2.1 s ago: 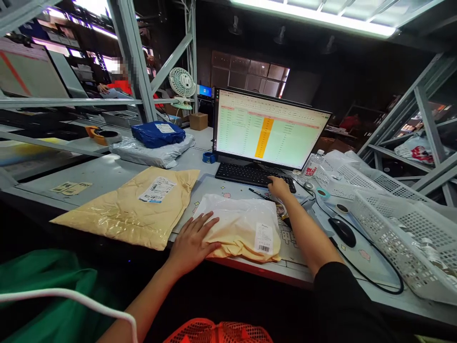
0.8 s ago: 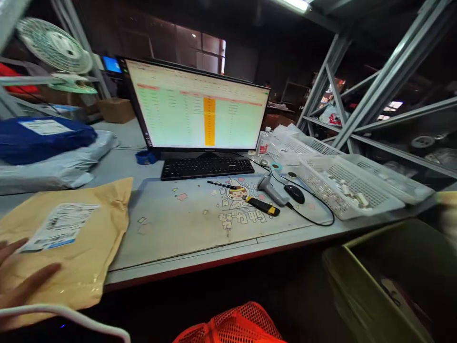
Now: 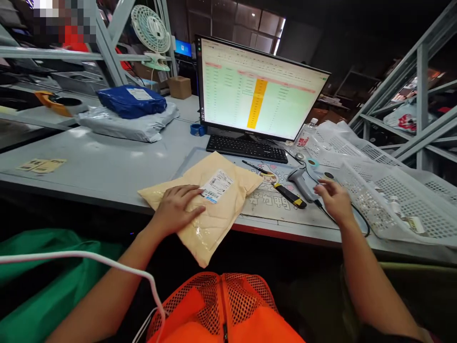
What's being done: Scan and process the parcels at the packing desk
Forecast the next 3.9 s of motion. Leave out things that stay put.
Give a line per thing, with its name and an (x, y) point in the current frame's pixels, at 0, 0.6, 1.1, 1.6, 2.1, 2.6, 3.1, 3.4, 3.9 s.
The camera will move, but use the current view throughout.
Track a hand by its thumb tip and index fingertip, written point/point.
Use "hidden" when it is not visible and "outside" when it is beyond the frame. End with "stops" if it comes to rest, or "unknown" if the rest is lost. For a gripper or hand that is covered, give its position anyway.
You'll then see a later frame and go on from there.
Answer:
tan padded mailer: (207, 203) (187, 193) (188, 194) (224, 198) (224, 199) (222, 203) stops
grey barcode scanner: (301, 183) (301, 183) (301, 181) (300, 179) (276, 181) (284, 167) (295, 178) stops
left hand: (203, 205)/(202, 192) (191, 211)/(189, 196) (192, 236)/(198, 207) (237, 237)/(249, 219) (244, 239)/(253, 220) (225, 245)/(242, 213) (204, 228)/(225, 205) stops
right hand: (318, 185)/(318, 182) (267, 162)/(266, 154) (269, 152)/(269, 145) (293, 184)/(301, 181) (279, 189)/(281, 192) (282, 173)/(286, 174) (293, 162)/(294, 161) (273, 163)/(271, 156) (270, 161)/(266, 154)

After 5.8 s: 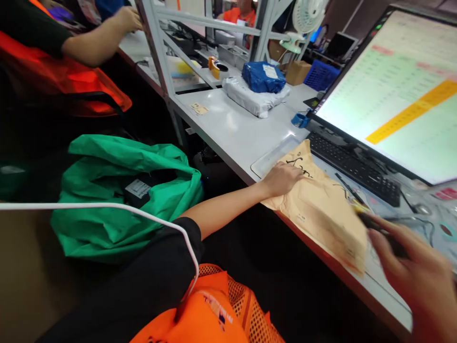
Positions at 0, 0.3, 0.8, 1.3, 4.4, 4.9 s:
tan padded mailer: (318, 205) (319, 226) (317, 204) (316, 201) hidden hidden
black and yellow utility knife: (378, 229) (334, 211) (407, 260) (408, 264) stops
left hand: (303, 177)/(299, 180) (306, 180)/(303, 184) (295, 171)/(293, 173) (306, 178)/(303, 178) unknown
right hand: (368, 240)/(363, 219) (329, 207)/(328, 197) (395, 254)/(397, 246) (323, 195)/(314, 192) unknown

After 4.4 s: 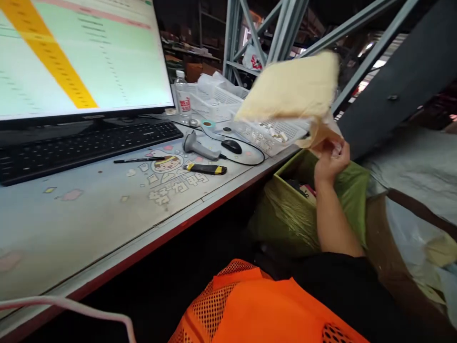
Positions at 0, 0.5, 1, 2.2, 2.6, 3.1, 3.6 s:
tan padded mailer: (296, 95) (332, 195) (319, 206) stops
white and yellow pouch with barcode label: hidden hidden (118, 210) (96, 220) (95, 220) (100, 225) (105, 222)
grey barcode scanner: (200, 146) (200, 146) (200, 146) (200, 156) (195, 151) (203, 153) (210, 154)
right hand: (322, 145)/(319, 143) (313, 181)/(314, 182) (153, 196)/(144, 183) (197, 165)/(200, 159) (191, 160)/(194, 157) (164, 137)/(169, 134) (142, 150)/(147, 136)

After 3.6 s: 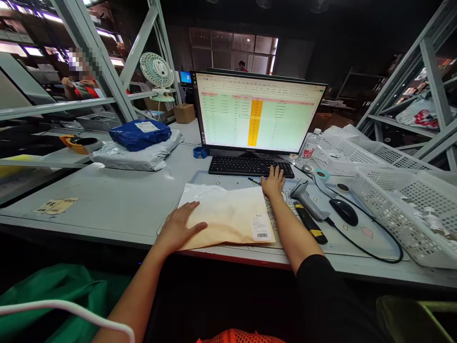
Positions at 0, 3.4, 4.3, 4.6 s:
left hand: (203, 221)/(198, 204) outside unknown
right hand: (263, 177)/(270, 168) (315, 174)/(297, 167) (325, 183)/(316, 186) (298, 192)/(294, 192)

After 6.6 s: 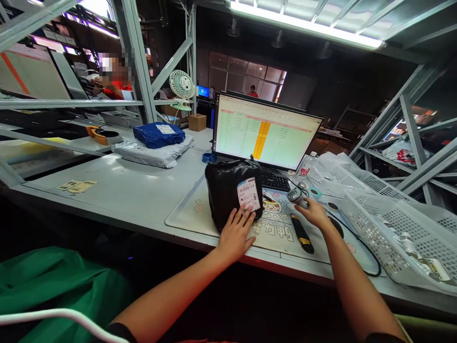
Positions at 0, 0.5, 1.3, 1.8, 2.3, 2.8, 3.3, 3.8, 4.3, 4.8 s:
grey barcode scanner: (298, 197) (296, 200) (300, 210) stops
black and yellow utility knife: (301, 233) (301, 233) (299, 228) (297, 225) (251, 190) (254, 214) (287, 225) (290, 227) stops
black plastic mailer bag: (234, 193) (227, 187) (225, 184) (220, 203) (223, 201) (225, 198) (226, 205) (227, 206) (226, 207) (218, 215)
left hand: (256, 235)/(256, 214) (221, 208)/(222, 191) (210, 205)/(216, 192) (195, 195)/(196, 198) unknown
right hand: (296, 205)/(298, 202) (292, 195)/(296, 192) (266, 187)/(268, 181) (291, 223)/(294, 215) (261, 202)/(254, 189) (263, 220)/(253, 208) (290, 230)/(286, 221) (236, 184)/(230, 178) (231, 187)/(224, 180) (231, 192)/(223, 183)

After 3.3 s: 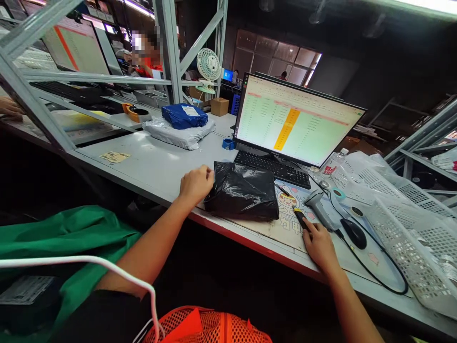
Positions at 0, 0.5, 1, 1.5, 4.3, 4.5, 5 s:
black plastic mailer bag: (243, 191) (244, 193) (243, 193) (235, 200) hidden hidden hidden
left hand: (216, 176)/(214, 177) (251, 188)/(248, 190) (256, 192)/(248, 198) (243, 234)/(236, 233) (221, 183)/(219, 177) (233, 197)/(220, 170) (242, 188)/(238, 190)
right hand: (306, 226)/(302, 217) (257, 172)/(251, 165) (250, 174)/(244, 167) (249, 180)/(242, 170) (375, 261)/(375, 257) (320, 240)/(317, 233) (265, 205)/(274, 184)

